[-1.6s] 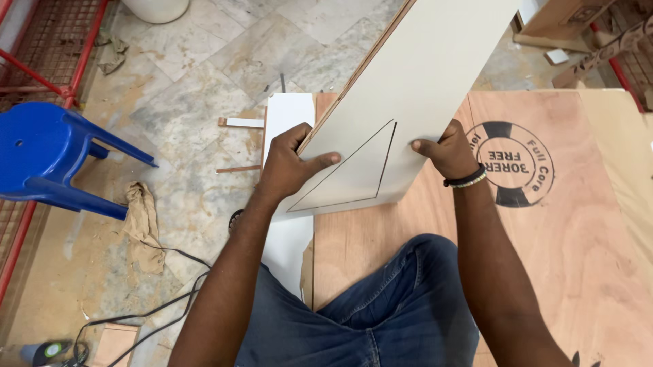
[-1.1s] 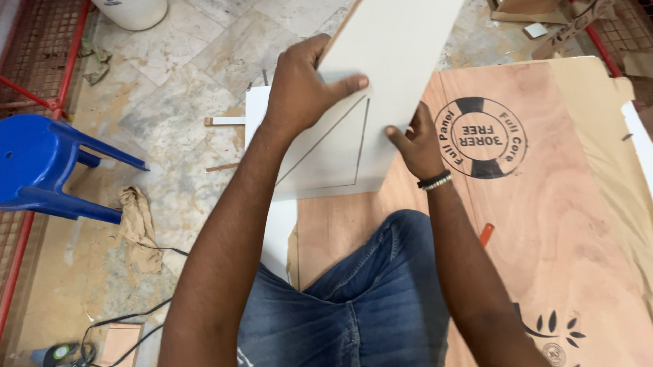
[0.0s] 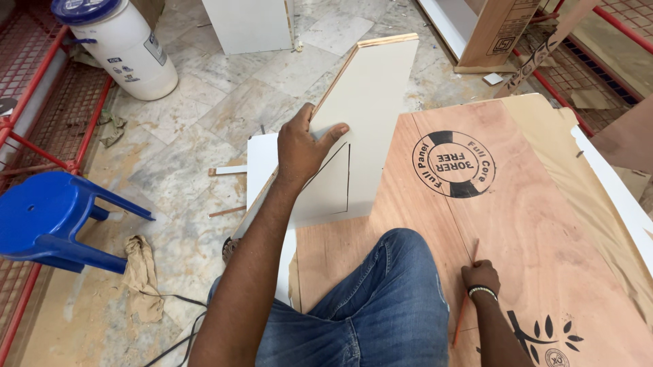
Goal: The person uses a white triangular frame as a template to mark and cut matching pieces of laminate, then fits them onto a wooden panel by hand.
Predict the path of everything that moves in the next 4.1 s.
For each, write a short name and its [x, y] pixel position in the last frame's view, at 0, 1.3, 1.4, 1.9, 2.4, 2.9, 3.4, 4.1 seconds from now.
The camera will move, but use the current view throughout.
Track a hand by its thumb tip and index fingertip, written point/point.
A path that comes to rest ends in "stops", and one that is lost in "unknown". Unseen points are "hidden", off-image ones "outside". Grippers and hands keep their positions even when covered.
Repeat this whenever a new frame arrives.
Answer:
white triangular plywood frame: [359, 133] [358, 128] [359, 129] [360, 125] [358, 121] [357, 120] [355, 120] [354, 111]
small solid white triangle piece: [329, 192] [326, 184] [326, 185] [326, 186] [328, 184] [327, 182] [326, 181] [325, 171]
orange hacksaw blade: [465, 293] [377, 223] [375, 221] [370, 209] [372, 217] [385, 232] [374, 214] [374, 217]
left hand: [350, 129]/[319, 128] [350, 124]/[315, 125] [350, 126]/[316, 128] [351, 120]/[313, 129] [349, 115]/[315, 126] [348, 114]/[312, 124] [348, 112]/[317, 121] [354, 89]/[323, 97]
right hand: [465, 266]/[476, 263] [368, 186]/[356, 189] [366, 180]/[355, 183] [360, 164]/[352, 170] [368, 187]/[360, 199] [389, 218]/[380, 221] [378, 220]/[366, 222] [377, 213]/[368, 223]

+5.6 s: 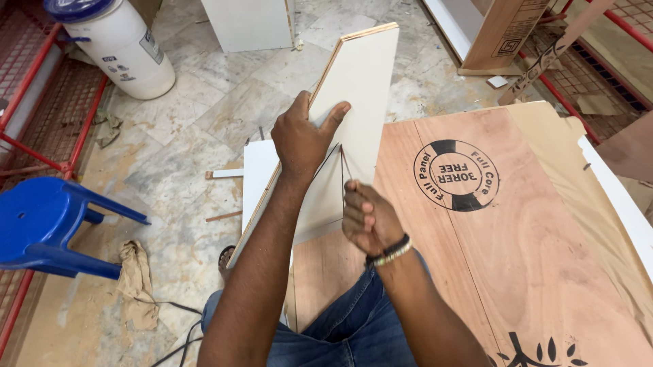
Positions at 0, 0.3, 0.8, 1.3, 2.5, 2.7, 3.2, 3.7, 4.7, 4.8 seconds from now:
white triangular plywood frame: [354, 131] [362, 142] [358, 141] [358, 131] [357, 130] [356, 133] [356, 136] [357, 139] [353, 121] [351, 120]
orange hacksaw blade: [367, 214] [360, 206] [368, 214] [365, 231] [360, 228] [377, 227] [376, 232] [362, 220] [360, 184] [359, 200]
left hand: [351, 107]/[315, 116] [359, 123]/[319, 127] [356, 121]/[320, 127] [353, 113]/[316, 122] [354, 112]/[317, 125] [352, 113]/[316, 123] [352, 117]/[318, 125] [355, 119]/[318, 123] [349, 104]/[313, 113] [347, 97]/[312, 100]
right hand: [358, 184]/[353, 191] [354, 177]/[349, 181] [358, 183]/[354, 188] [356, 201]/[352, 209] [355, 199]/[350, 207] [371, 200]/[367, 207] [375, 210]/[368, 219] [359, 194]/[355, 202] [353, 160]/[348, 168] [354, 174]/[347, 183]

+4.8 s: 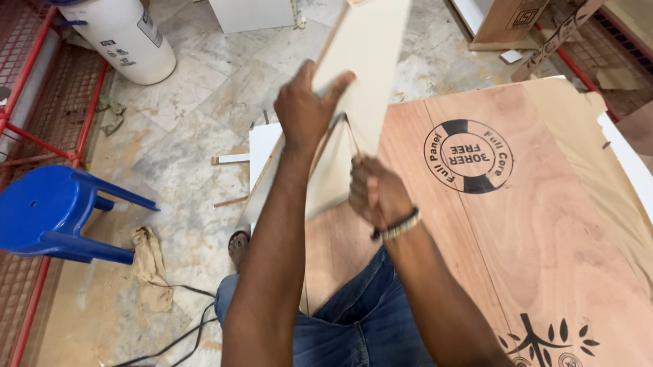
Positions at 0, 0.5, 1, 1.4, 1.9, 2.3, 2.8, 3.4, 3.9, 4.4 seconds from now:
white triangular plywood frame: [360, 100] [359, 84] [354, 89] [356, 90] [354, 89] [355, 90] [354, 91] [355, 91] [356, 97] [343, 71]
small solid white triangle piece: [329, 177] [332, 159] [327, 168] [326, 168] [325, 166] [326, 167] [326, 166] [326, 167] [323, 176] [325, 153]
orange hacksaw blade: [369, 183] [383, 200] [391, 203] [382, 197] [381, 199] [385, 195] [384, 195] [379, 197] [359, 180] [376, 191]
left hand: [356, 76]/[319, 79] [351, 60]/[313, 67] [348, 67]/[317, 72] [349, 68]/[315, 80] [349, 69]/[313, 83] [349, 70]/[315, 83] [349, 70]/[314, 83] [350, 71]/[314, 84] [355, 75]/[316, 79] [335, 43]/[301, 44]
right hand: [363, 158]/[357, 167] [383, 188]/[371, 195] [388, 188]/[382, 197] [381, 182]/[376, 191] [380, 184]/[377, 192] [385, 181]/[381, 189] [384, 183]/[381, 193] [379, 182]/[373, 192] [355, 150]/[352, 153] [386, 186]/[371, 189]

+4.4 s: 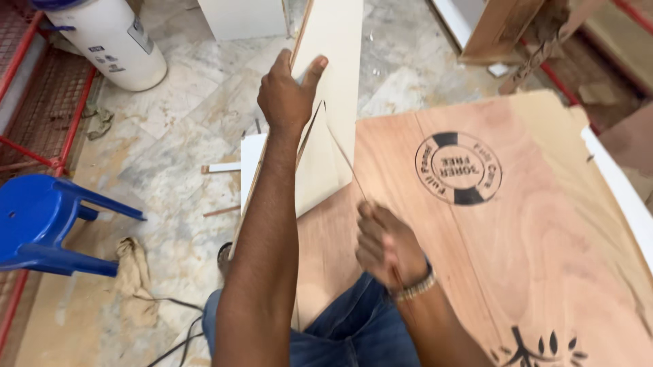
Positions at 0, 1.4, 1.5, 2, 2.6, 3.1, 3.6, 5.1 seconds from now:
white triangular plywood frame: [337, 88] [340, 102] [347, 104] [342, 99] [342, 103] [345, 107] [345, 108] [340, 93]
small solid white triangle piece: [318, 168] [316, 179] [314, 178] [317, 174] [320, 175] [320, 182] [320, 178] [321, 193]
orange hacksaw blade: [369, 209] [361, 179] [359, 166] [382, 209] [372, 201] [400, 207] [453, 247] [453, 247]
left hand: [329, 61]/[295, 59] [338, 77]/[303, 86] [342, 83]/[307, 99] [338, 75]/[305, 84] [340, 81]/[307, 86] [342, 86]/[307, 86] [344, 87]/[302, 78] [337, 73]/[304, 85]
right hand: [379, 203]/[364, 206] [353, 152]/[347, 158] [343, 127]/[337, 134] [393, 194]/[367, 212] [371, 187]/[363, 202] [402, 199]/[394, 213] [409, 210]/[425, 196] [334, 170]/[334, 182]

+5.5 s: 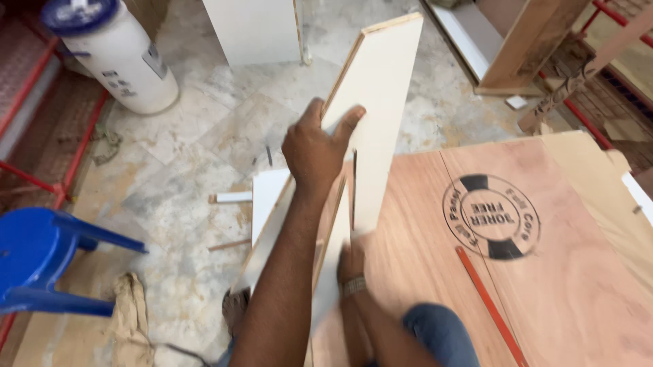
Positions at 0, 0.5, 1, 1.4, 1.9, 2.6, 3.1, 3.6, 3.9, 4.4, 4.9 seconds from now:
white triangular plywood frame: [369, 136] [368, 140] [391, 190] [263, 154] [96, 285] [260, 310] [309, 293] [314, 300] [332, 313] [327, 319] [322, 323]
small solid white triangle piece: [331, 263] [421, 256] [609, 331] outside stops
orange hacksaw blade: [492, 307] [492, 307] [492, 307] [492, 307] [492, 307] hidden hidden [485, 302] [500, 311] outside outside
left hand: [366, 112]/[329, 121] [366, 114]/[333, 124] [368, 193]/[355, 177] [191, 179]/[210, 173] outside/[52, 278] [204, 327]/[213, 318] [291, 311]/[275, 305] [307, 314]/[290, 307] [323, 312]/[309, 305] [319, 321]/[306, 311] [315, 322]/[304, 311]
right hand: [347, 234]/[342, 245] [452, 244]/[426, 243] outside/[630, 341] outside [414, 271]/[405, 246] [493, 216]/[477, 225] [451, 180]/[442, 184] [481, 310]/[497, 305] [492, 301]/[497, 303] [389, 346]/[381, 344] [364, 347]/[358, 352]

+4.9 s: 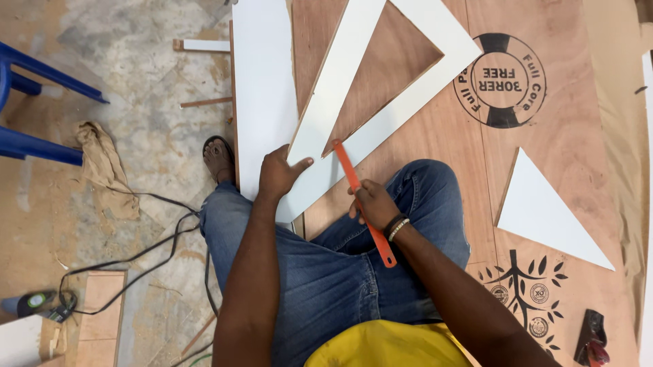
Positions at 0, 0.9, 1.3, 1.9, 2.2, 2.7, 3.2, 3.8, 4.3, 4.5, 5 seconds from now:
white triangular plywood frame: [318, 163] [321, 164] [324, 162] [322, 159] [333, 153] [347, 141] [346, 141] [349, 94] [363, 69] [358, 75] [338, 57]
orange hacksaw blade: [364, 204] [352, 211] [360, 208] [360, 191] [368, 182] [371, 176] [380, 165] [489, 109] stops
left hand: [312, 160]/[300, 152] [318, 162]/[303, 156] [316, 160]/[303, 152] [311, 159]/[295, 162] [318, 154]/[306, 162] [329, 149]/[321, 152] [331, 159]/[312, 148] [359, 35]/outside [359, 25]/outside [358, 29]/outside [330, 9]/outside
right hand: [359, 185]/[351, 191] [335, 186]/[340, 188] [346, 191]/[343, 164] [350, 184]/[345, 159] [360, 175]/[357, 152] [367, 166]/[369, 146] [379, 155]/[380, 135] [488, 128]/[497, 119] [484, 123]/[494, 115] [486, 126]/[495, 118] [483, 120]/[496, 119]

